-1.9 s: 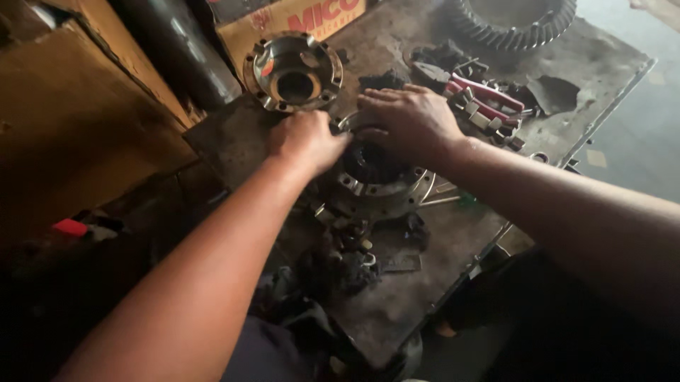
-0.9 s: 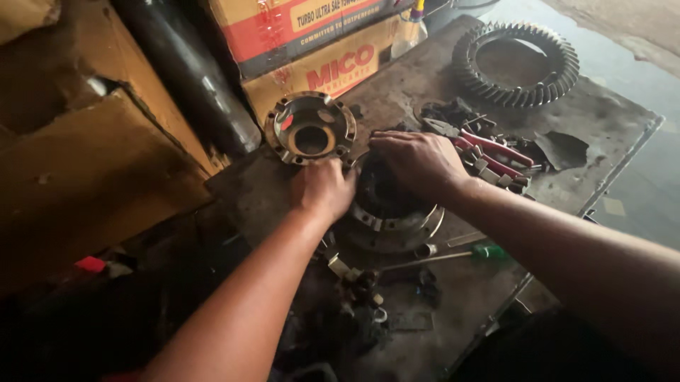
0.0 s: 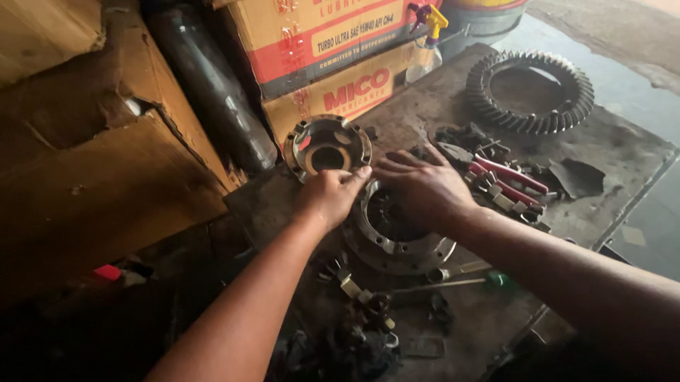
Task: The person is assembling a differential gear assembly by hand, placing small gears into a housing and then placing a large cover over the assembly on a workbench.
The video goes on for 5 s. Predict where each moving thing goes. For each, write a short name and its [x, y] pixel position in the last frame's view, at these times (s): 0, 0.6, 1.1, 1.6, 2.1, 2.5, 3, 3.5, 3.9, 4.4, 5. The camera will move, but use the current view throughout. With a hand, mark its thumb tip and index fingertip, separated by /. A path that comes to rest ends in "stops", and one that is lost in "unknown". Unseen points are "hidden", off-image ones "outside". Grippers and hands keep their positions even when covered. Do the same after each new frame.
left hand: [369, 168]/[353, 192] [370, 164]/[358, 189] [376, 164]/[364, 170] [372, 167]/[366, 186] [375, 171]/[369, 188] [368, 170]/[363, 191] [366, 169]/[365, 182] [374, 175]/[367, 189] [369, 171]/[365, 189] stops
right hand: [400, 203]/[373, 172] [374, 220]/[365, 171] [371, 239]/[361, 189] [367, 221]/[365, 181] [377, 220]/[379, 175] [364, 240]/[368, 180] [361, 234]/[366, 178] [362, 236]/[367, 176] [362, 243]/[369, 172] [365, 240]/[376, 172] [364, 243]/[378, 175]

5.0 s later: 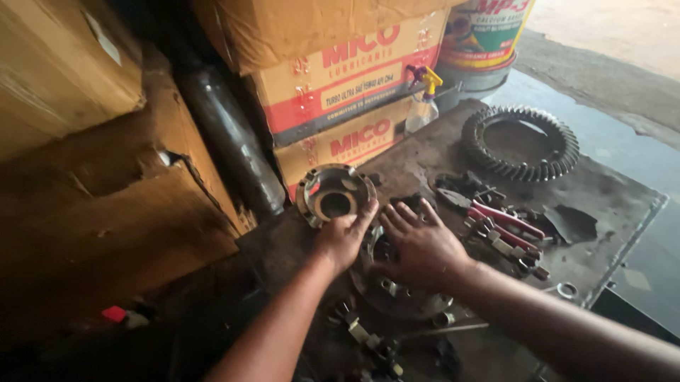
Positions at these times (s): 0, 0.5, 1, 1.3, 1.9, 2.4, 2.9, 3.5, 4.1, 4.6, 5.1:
flanged steel differential housing with side gear: [404, 267] [406, 265] [405, 266] [404, 266] [406, 268] [408, 259] [405, 253] [405, 258] stops
left hand: [370, 204]/[365, 230] [373, 206]/[369, 227] [370, 205]/[368, 224] [369, 205]/[367, 224] [369, 204]/[370, 216] [374, 200]/[369, 214] [369, 196]/[367, 215] [361, 193]/[368, 211] [366, 197]/[366, 214] [367, 201]/[366, 217] [364, 196]/[366, 209]
right hand: [369, 278]/[381, 214] [359, 278]/[376, 214] [365, 280]/[370, 214] [366, 283]/[367, 229] [361, 282]/[357, 213] [365, 276]/[361, 216] [357, 285]/[358, 215] [361, 282]/[368, 217] [361, 280]/[365, 213] [361, 277]/[361, 208] [357, 277]/[360, 211]

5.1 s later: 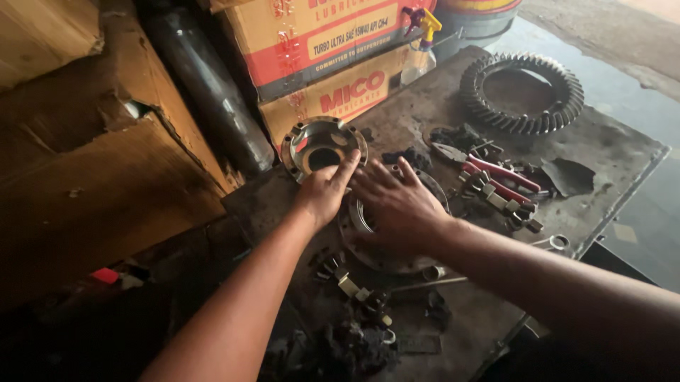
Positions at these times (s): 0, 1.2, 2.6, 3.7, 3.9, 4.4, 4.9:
left hand: [353, 154]/[356, 169] [358, 162]/[360, 175] [360, 165]/[354, 190] [351, 157]/[331, 196] [355, 174]/[334, 195] [346, 253]/[316, 252] [350, 248]/[315, 264]
right hand: [346, 238]/[349, 170] [345, 240]/[353, 169] [367, 228]/[372, 163] [343, 240]/[351, 173] [353, 232]/[359, 169] stops

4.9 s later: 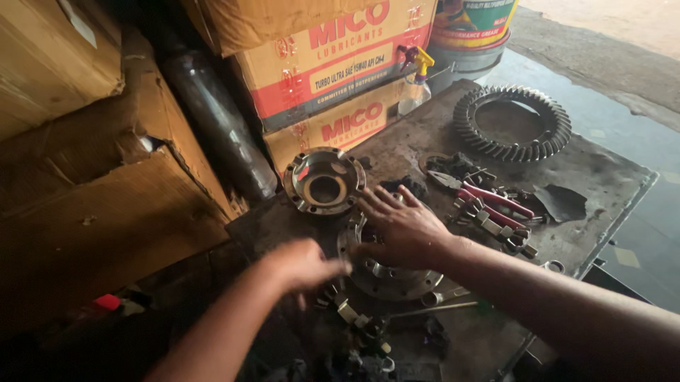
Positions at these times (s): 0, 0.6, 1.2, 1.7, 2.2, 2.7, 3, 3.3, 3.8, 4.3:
left hand: [349, 268]/[315, 283] [347, 202]/[337, 208] [348, 212]/[349, 209] [345, 215]/[339, 226] [350, 212]/[343, 215] [385, 244]/[372, 202] [379, 254]/[358, 209] [373, 230]/[354, 216] [348, 188]/[337, 197] [339, 184]/[333, 195]
right hand: [355, 253]/[358, 194] [359, 253]/[361, 195] [357, 267]/[365, 202] [357, 259]/[365, 194] [391, 204]/[383, 194] [424, 185]/[418, 179] [425, 183]/[421, 177] [425, 175]/[421, 166] [399, 237]/[387, 224] [362, 345]/[342, 335]

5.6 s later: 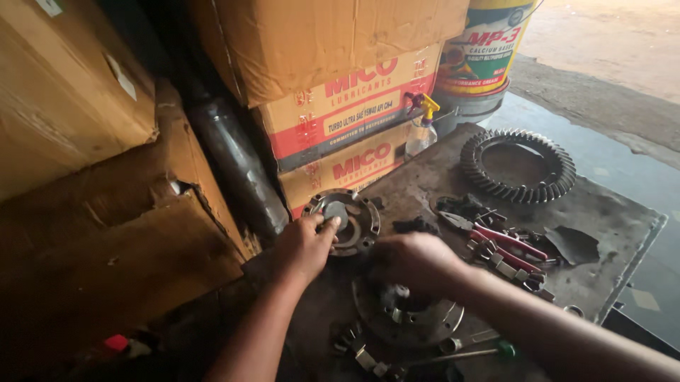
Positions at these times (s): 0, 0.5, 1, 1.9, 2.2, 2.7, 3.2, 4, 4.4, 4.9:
small dark grey piece of sandpaper: [335, 215] [345, 221] [347, 225] [400, 228] [394, 223] [390, 240] [386, 226] [418, 200] [381, 233] [370, 234]
dark greasy rag: [391, 278] [371, 284] hidden hidden hidden [384, 361] [364, 224] [306, 225] [364, 249] [358, 255]
left hand: [338, 220]/[333, 231] [344, 224]/[336, 233] [348, 229]/[341, 239] outside/[385, 372] outside [366, 344]/[370, 332] [379, 223]/[382, 212] [314, 206]/[321, 212] [379, 225]/[380, 221] [350, 211]/[368, 213]
right hand: [377, 281]/[374, 268] [364, 287]/[357, 273] [396, 341]/[401, 336] [412, 224]/[411, 222] [409, 221]/[407, 216] [400, 232]/[401, 228] [381, 229]/[370, 219] [435, 191]/[420, 189] [382, 235]/[376, 223] [384, 227]/[378, 224]

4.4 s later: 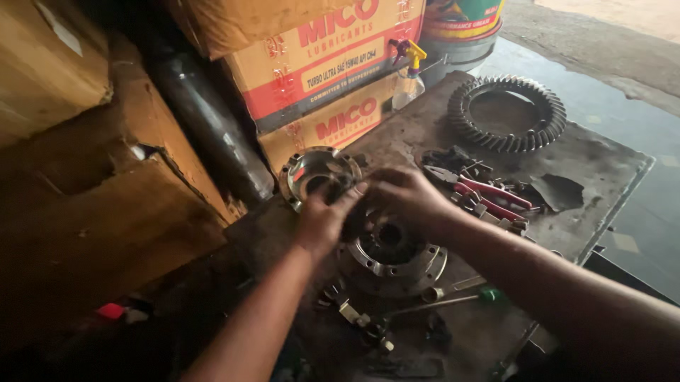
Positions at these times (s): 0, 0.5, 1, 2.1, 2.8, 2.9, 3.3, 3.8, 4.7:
small dark grey piece of sandpaper: [364, 191] [354, 192] [347, 170] [280, 202] hidden hidden hidden hidden hidden
dark greasy rag: [345, 207] [342, 214] [350, 213] [383, 209] [372, 233] [363, 242] [366, 242] [368, 240] [362, 239]
left hand: [360, 181]/[362, 177] [330, 168]/[352, 171] [338, 165]/[332, 162] [295, 191]/[294, 189] [332, 206]/[324, 219] [342, 223]/[333, 226] [340, 229]/[334, 241] [342, 231]/[340, 221] [340, 213]/[341, 238]
right hand: [366, 192]/[360, 181] [368, 184]/[363, 183] [354, 195]/[344, 193] [377, 221]/[369, 208] [367, 238]/[362, 230] [360, 253]/[358, 241] [355, 253]/[359, 248] [353, 259]/[356, 249] [359, 255]/[357, 245]

